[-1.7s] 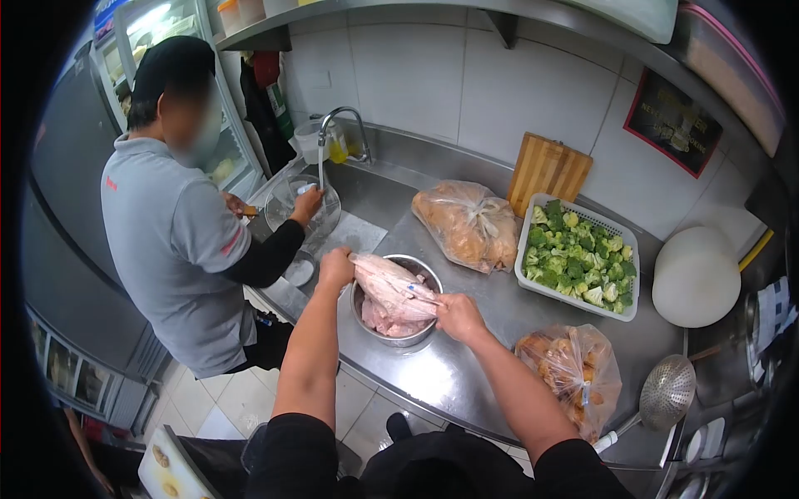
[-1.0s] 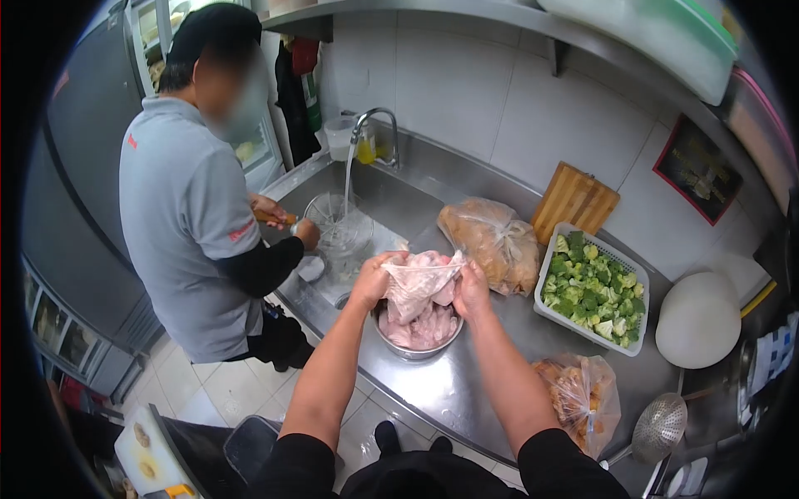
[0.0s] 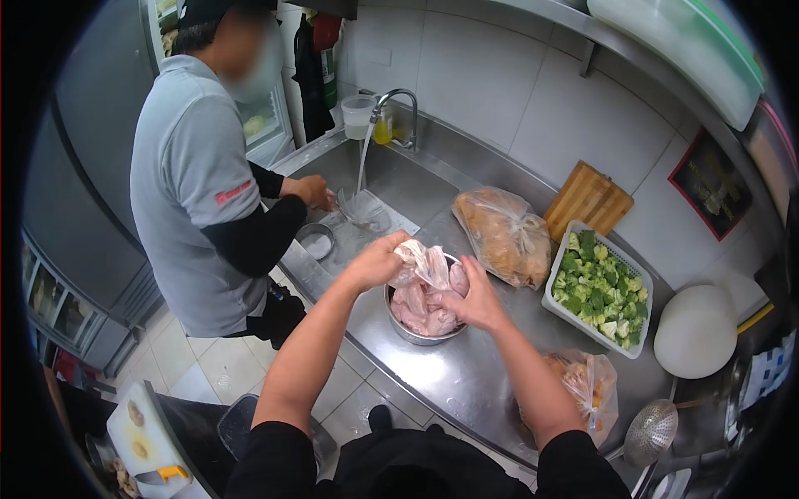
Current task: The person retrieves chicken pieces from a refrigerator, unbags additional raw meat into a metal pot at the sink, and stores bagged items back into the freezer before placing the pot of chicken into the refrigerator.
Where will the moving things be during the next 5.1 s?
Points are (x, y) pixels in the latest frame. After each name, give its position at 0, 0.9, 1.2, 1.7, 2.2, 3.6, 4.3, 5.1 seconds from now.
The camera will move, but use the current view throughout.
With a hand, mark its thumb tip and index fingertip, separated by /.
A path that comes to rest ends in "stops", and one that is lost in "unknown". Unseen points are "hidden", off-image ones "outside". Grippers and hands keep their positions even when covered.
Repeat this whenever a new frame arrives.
thin clear plastic chicken wing bag: (422, 262) (308, 371) (257, 434) (285, 449) (291, 447) (294, 440) (298, 448) (308, 464)
raw chicken wing: hidden (461, 259) (442, 247) (443, 243) (439, 300) (434, 286) (434, 293) (449, 292)
left hand: (407, 253)/(415, 249) (306, 368)/(309, 362) (266, 436)/(265, 432) (274, 430)/(266, 426) (301, 420)/(300, 416) (308, 422)/(310, 421) (348, 345)/(347, 334) (402, 313)/(402, 303)
right hand: (445, 290)/(465, 257) (464, 252)/(461, 251) (451, 242)/(448, 242) (443, 238)/(444, 236) (446, 315)/(439, 301) (442, 282)/(438, 274) (461, 304)/(462, 295) (463, 296)/(455, 278)

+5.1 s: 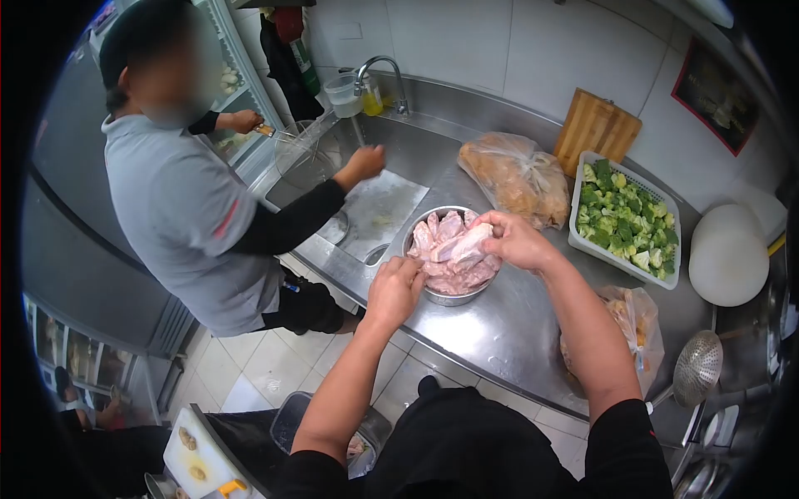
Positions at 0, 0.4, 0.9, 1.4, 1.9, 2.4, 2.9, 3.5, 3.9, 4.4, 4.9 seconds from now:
clear bag of browned chicken pieces: (621, 337) (621, 337) (621, 337) (621, 337) (621, 337) (621, 344) (616, 342) (629, 260) (463, 122) (224, 141) (191, 137)
glass refrigerator door: (237, 87) (237, 87) (237, 87) (237, 87) (237, 87) (237, 87) (237, 87) (237, 87) (237, 87) (237, 87) (137, 94)
left hand: (423, 276)/(421, 265) (383, 310)/(378, 301) (380, 365)/(374, 360) (375, 274)/(373, 271) (369, 166)/(365, 156) (341, 118)/(335, 115) (272, 179)/(275, 179) (208, 248)/(214, 246) (163, 208)/(166, 209) (188, 104)/(189, 104) (143, 122)/(145, 123)
right hand: (482, 246)/(470, 229) (476, 237)/(465, 226) (463, 264)/(460, 246) (583, 220)/(586, 190) (658, 351)/(661, 339) (640, 358)/(648, 345) (642, 347)/(649, 337) (707, 185)/(704, 184) outside (205, 87)/(219, 77) (178, 100)/(185, 96)

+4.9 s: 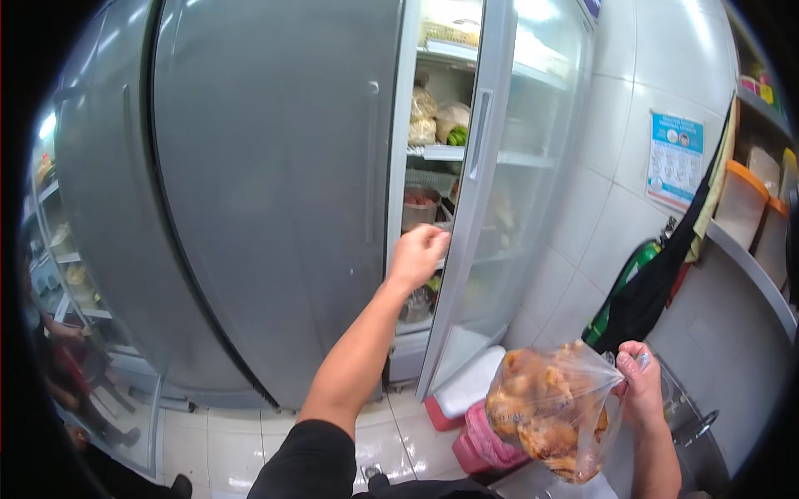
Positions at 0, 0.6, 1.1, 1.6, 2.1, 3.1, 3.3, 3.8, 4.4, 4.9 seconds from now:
clear bag of browned chicken pieces: (552, 409) (504, 385) (498, 388) (419, 353) (304, 243) (299, 112) (300, 113) (299, 117) stops
glass refrigerator door: (518, 187) (468, 112) stops
gray solid freezer door: (275, 200) (267, 195) (253, 202) (110, 272) (99, 267) stops
small bag of grayish shrimp: hidden hidden hidden (253, 141) (253, 141) (253, 141) (253, 146) (230, 139) (223, 163) (244, 225)
left hand: (446, 236)/(441, 234) (372, 204)/(361, 201) (347, 281)/(325, 286) (125, 471)/(106, 441) (266, 275)/(283, 265) (272, 116)/(279, 122) (251, 134)/(245, 120) (228, 107)/(222, 105) (200, 140)/(203, 141) (230, 210)/(219, 208)
right hand: (620, 355)/(625, 350) (554, 334)/(557, 331) (519, 338)/(523, 334) (428, 289)/(427, 286) (286, 129)/(291, 122) (280, 149)/(285, 117) (292, 143)/(288, 115) (291, 145)/(291, 120) (250, 185)/(254, 171) (243, 214)/(239, 213)

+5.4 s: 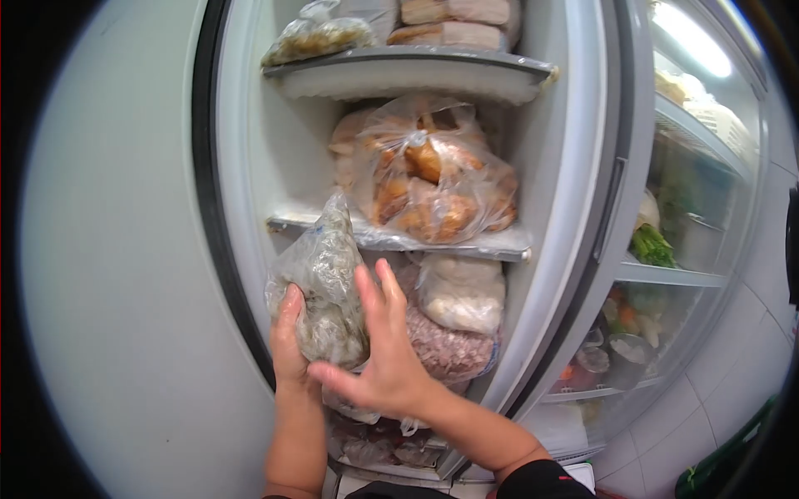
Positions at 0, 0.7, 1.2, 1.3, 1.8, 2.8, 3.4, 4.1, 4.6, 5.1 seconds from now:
glass refrigerator door: (680, 231) (680, 231) (680, 231) (680, 231) (680, 231) (682, 297) (752, 380) (763, 304) stops
small bag of grayish shrimp: (325, 293) (489, 128) hidden hidden hidden hidden hidden hidden hidden hidden
clear bag of yellowish noodles: (692, 229) (692, 229) (692, 229) (692, 229) (692, 229) (692, 229) (692, 229) (624, 188) (640, 169) (660, 175)
left hand: (292, 291)/(317, 271) (472, 144)/(422, 100) (318, 413)/(312, 392) (315, 443)/(308, 426) outside/(269, 492) (452, 455)/(457, 430) (549, 322)/(562, 283) (614, 187)/(610, 166) (649, 139)/(640, 131) (671, 169)/(665, 161)
right hand: (321, 356)/(362, 269) (492, 118)/(506, 130) (478, 145)/(493, 136) (491, 145)/(503, 136) (433, 266)/(459, 245) (556, 355)/(583, 328) unknown

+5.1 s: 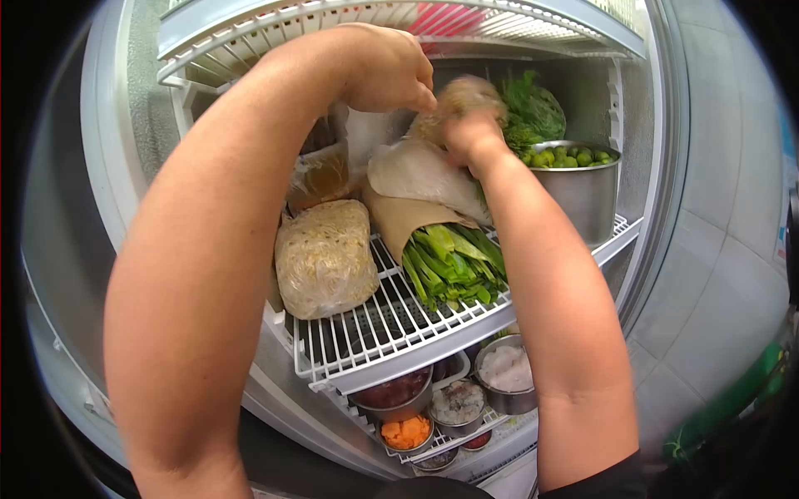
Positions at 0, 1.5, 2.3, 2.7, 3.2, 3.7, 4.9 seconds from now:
round plastic tub wrapped in a knotted bag: (372, 131) (309, 124) hidden hidden hidden hidden hidden
right hand: (445, 123)/(455, 121) (315, 121)/(367, 87) unknown

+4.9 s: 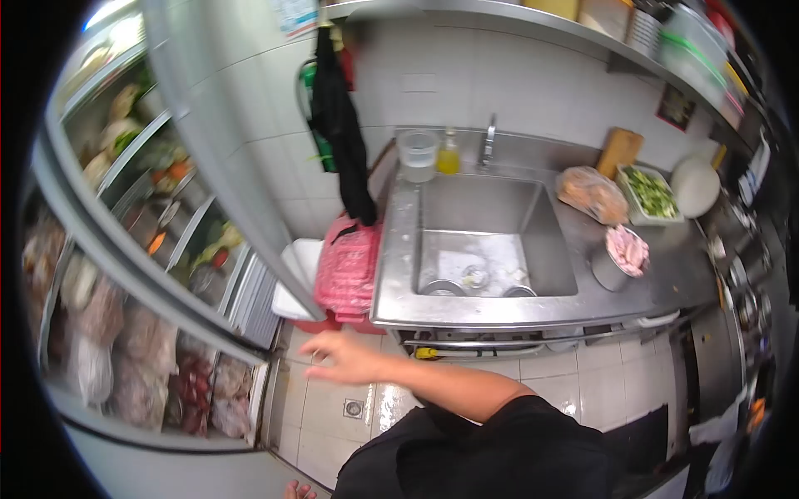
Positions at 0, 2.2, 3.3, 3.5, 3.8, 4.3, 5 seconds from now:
knotted bag of pale golden chicken: (592, 195) (587, 197) (424, 200) (236, 334) hidden hidden hidden
left hand: (289, 485)/(295, 481) (346, 389)/(346, 394) (370, 279)/(336, 268) (247, 358)/(255, 331) (149, 450)/(155, 418) unknown
right hand: (311, 374)/(304, 349) (601, 191)/(607, 182) (452, 140)/(461, 141) (260, 238)/(275, 230) (93, 389)/(91, 378) unknown

